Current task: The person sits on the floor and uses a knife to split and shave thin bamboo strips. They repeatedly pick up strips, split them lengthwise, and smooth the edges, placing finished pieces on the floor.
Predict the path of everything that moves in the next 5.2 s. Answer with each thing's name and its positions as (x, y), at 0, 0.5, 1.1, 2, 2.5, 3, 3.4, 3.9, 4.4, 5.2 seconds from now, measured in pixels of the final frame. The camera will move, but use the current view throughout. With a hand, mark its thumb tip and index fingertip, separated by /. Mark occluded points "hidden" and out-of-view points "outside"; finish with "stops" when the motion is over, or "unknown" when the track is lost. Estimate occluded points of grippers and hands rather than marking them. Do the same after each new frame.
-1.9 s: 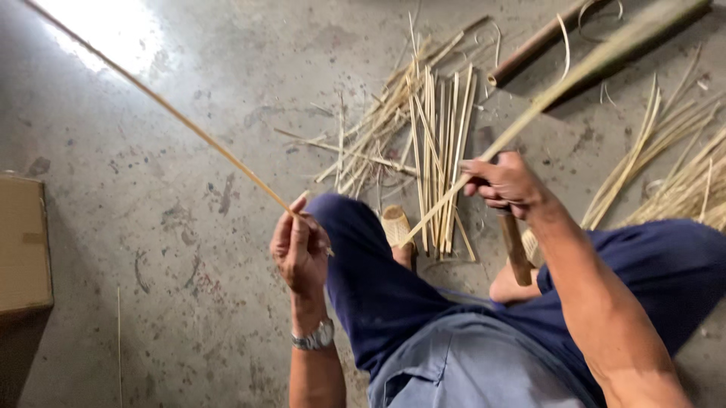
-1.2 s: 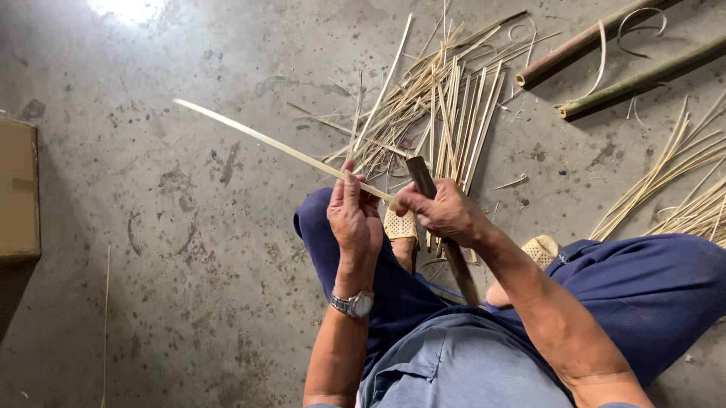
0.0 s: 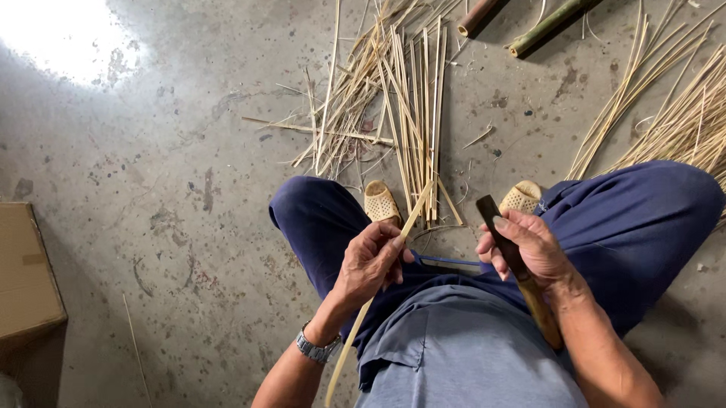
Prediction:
wooden-handled knife: (517, 267) (478, 327) (476, 328) (465, 345) (561, 299) (472, 348) (511, 310) (475, 339) (483, 340) (484, 340)
long thin bamboo strip: (374, 289) (395, 295) (375, 320) (365, 340) (329, 362) (379, 334) (360, 339) (367, 323) (366, 333) (359, 338)
left hand: (398, 237)/(402, 240) (413, 285)/(424, 290) (399, 312)/(406, 312) (404, 328)/(410, 325) (365, 340)/(372, 334) (409, 318)/(417, 321) (400, 316)/(406, 317) (409, 303)/(416, 296) (421, 306)/(429, 307) (416, 308)/(429, 307)
right hand: (504, 220)/(489, 227) (432, 290)/(409, 269) (440, 301)/(418, 292) (428, 321)/(406, 312) (569, 241)/(559, 216) (429, 318)/(403, 293) (482, 263)/(464, 252) (431, 307)/(404, 283) (447, 305)/(427, 278) (449, 310)/(430, 278)

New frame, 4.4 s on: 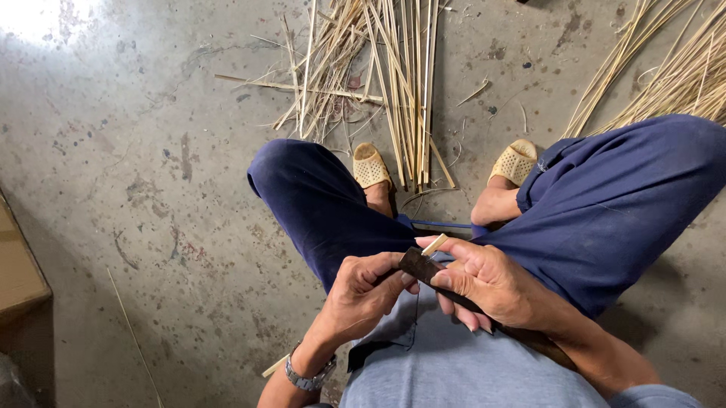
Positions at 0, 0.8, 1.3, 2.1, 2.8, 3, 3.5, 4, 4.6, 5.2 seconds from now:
wooden-handled knife: (476, 306) (478, 306) (606, 240) (496, 250) (490, 236) (493, 236) (494, 227) (480, 235) (471, 248) (493, 185)
long thin bamboo strip: (354, 306) (347, 311) (289, 325) (288, 298) (336, 272) (333, 274) (350, 251) (401, 155) (375, 89) (322, 217)
left hand: (412, 275)/(420, 276) (406, 277)/(420, 275) (379, 268)/(384, 258) (397, 246)/(401, 225) (397, 245)/(400, 240) (407, 243)/(409, 229) (400, 226)/(397, 216) (425, 200)/(406, 132) (400, 148)/(396, 119) (420, 177)/(417, 136)
right hand: (440, 273)/(418, 245) (441, 277)/(421, 244) (603, 179)/(590, 163) (453, 228)/(437, 211) (449, 209)/(448, 224) (446, 212)/(448, 224) (483, 178)/(457, 158) (439, 216)/(440, 203) (431, 232)/(429, 227) (456, 169)/(445, 162)

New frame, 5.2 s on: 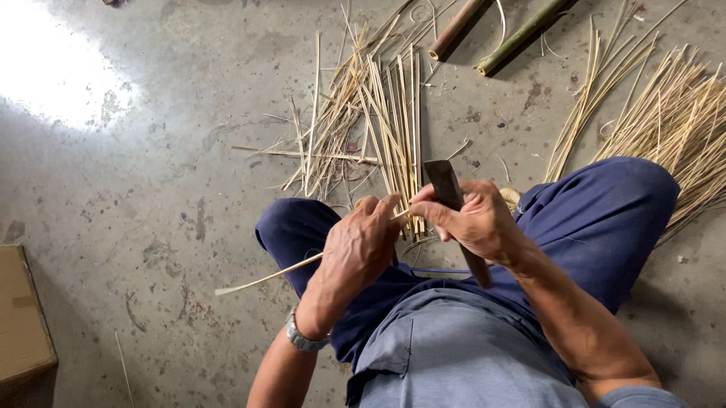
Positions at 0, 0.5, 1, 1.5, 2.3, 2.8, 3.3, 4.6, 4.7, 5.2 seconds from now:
wooden-handled knife: (459, 223) (512, 203) (503, 204) (576, 189) (572, 200) (511, 247) (501, 238) (464, 256) (466, 259) (504, 265)
long thin bamboo strip: (318, 256) (332, 218) (359, 202) (405, 180) (372, 197) (180, 223) (288, 251) (324, 281) (326, 275) (335, 275)
left hand: (399, 220)/(394, 187) (285, 248)/(302, 213) (295, 222)/(302, 204) (241, 235)/(234, 226) (192, 247)/(191, 236) outside/(28, 314) (345, 222)/(339, 210) (405, 261)/(405, 243) (409, 263)/(409, 245) (431, 270)/(429, 247)
right hand: (427, 211)/(419, 206) (493, 158)/(490, 162) (495, 157)/(502, 158) (579, 132)/(583, 144) (573, 154)/(573, 159) (504, 206)/(492, 204) (496, 201)/(477, 196) (428, 244)/(431, 249) (428, 248)/(435, 254) (468, 255)/(468, 263)

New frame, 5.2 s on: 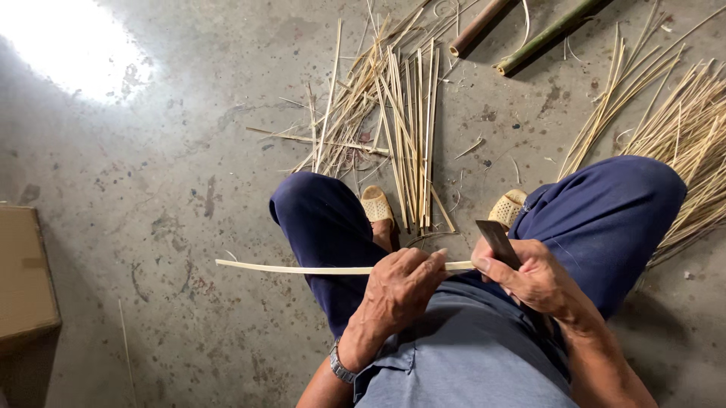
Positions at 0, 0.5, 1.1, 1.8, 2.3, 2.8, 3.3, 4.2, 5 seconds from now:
wooden-handled knife: (520, 278) (509, 269) (495, 268) (556, 241) (542, 245) (516, 247) (511, 260) (477, 273) (492, 274)
long thin bamboo strip: (346, 271) (340, 275) (347, 284) (361, 227) (364, 196) (372, 220) (355, 214) (348, 225) (353, 223)
left hand: (444, 276)/(445, 252) (437, 270)/(435, 249) (434, 274)/(431, 254) (348, 218)/(344, 190) (300, 231)/(252, 212) (479, 224)/(494, 199) (431, 241)/(433, 213) (435, 268)/(432, 235) (439, 286)/(437, 253)
right hand: (482, 264)/(482, 272) (466, 257)/(467, 264) (461, 261)/(463, 266) (540, 217)/(532, 223) (524, 214)/(517, 217) (514, 217)/(483, 237) (480, 264)/(463, 240) (463, 286)/(438, 260) (462, 298)/(445, 268)

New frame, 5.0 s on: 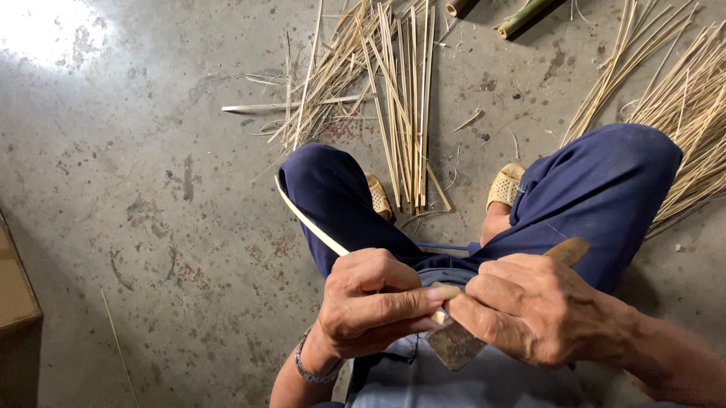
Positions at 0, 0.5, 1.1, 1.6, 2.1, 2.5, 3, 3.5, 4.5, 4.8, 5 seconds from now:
wooden-handled knife: (505, 306) (475, 315) (468, 311) (480, 289) (468, 275) (495, 270) (470, 273) (501, 266) (471, 272) (493, 274) (483, 279)
long thin bamboo strip: (343, 252) (343, 260) (346, 256) (370, 273) (386, 274) (410, 276) (432, 274) (475, 266) (529, 265) (523, 267) (528, 272)
left hand: (446, 324)/(445, 293) (443, 314)/(444, 287) (441, 311)/(443, 286) (422, 300)/(425, 254) (436, 291)/(436, 251) (408, 285)/(410, 259) (435, 285)/(433, 257) (401, 284)/(402, 261) (449, 288)/(450, 252) (415, 290)/(419, 265) (420, 296)/(420, 269)
right hand: (469, 329)/(451, 299) (476, 317)/(455, 304) (470, 318)/(462, 301) (471, 297)/(462, 278) (470, 297)/(454, 275) (487, 294)/(474, 272) (477, 291)/(452, 274) (509, 286)/(483, 265) (480, 291)/(456, 270) (493, 294)/(469, 276) (480, 295)/(475, 286)

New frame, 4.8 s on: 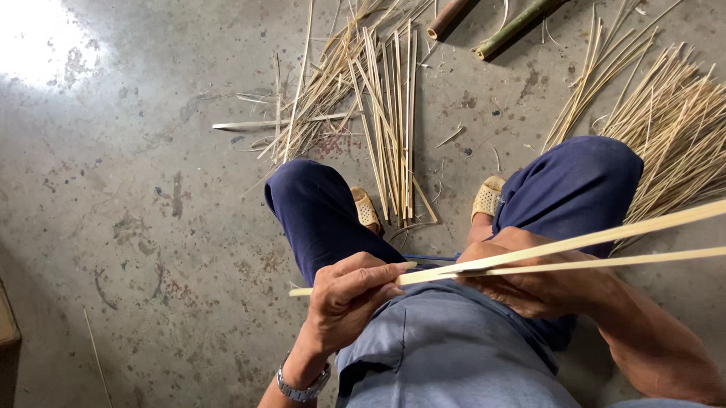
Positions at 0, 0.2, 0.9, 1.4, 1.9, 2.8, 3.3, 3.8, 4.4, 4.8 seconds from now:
wooden-handled knife: (479, 273) (470, 280) (487, 270) (452, 282) (480, 277) (473, 269) (461, 268) (438, 268) (438, 254) (424, 252)
long thin bamboo strip: (505, 263) (509, 266) (507, 261) (515, 266) (521, 265) (536, 255) (529, 252) (546, 238) (555, 214) (563, 181)
left hand: (405, 289)/(408, 264) (409, 294)/(409, 267) (398, 285)/(400, 262) (429, 286)/(427, 261) (395, 286)/(395, 263) (401, 282)/(399, 259) (396, 283)/(397, 245) (409, 280)/(412, 251) (403, 274)/(410, 249) (408, 267)/(415, 248)
right hand: (480, 293)/(456, 276) (468, 295)/(463, 287) (497, 285)/(462, 273) (462, 293)/(450, 284) (479, 287)/(463, 276) (467, 272)/(454, 271) (454, 278)/(452, 274) (449, 281)/(431, 267) (437, 275)/(433, 265) (430, 271)/(414, 256)

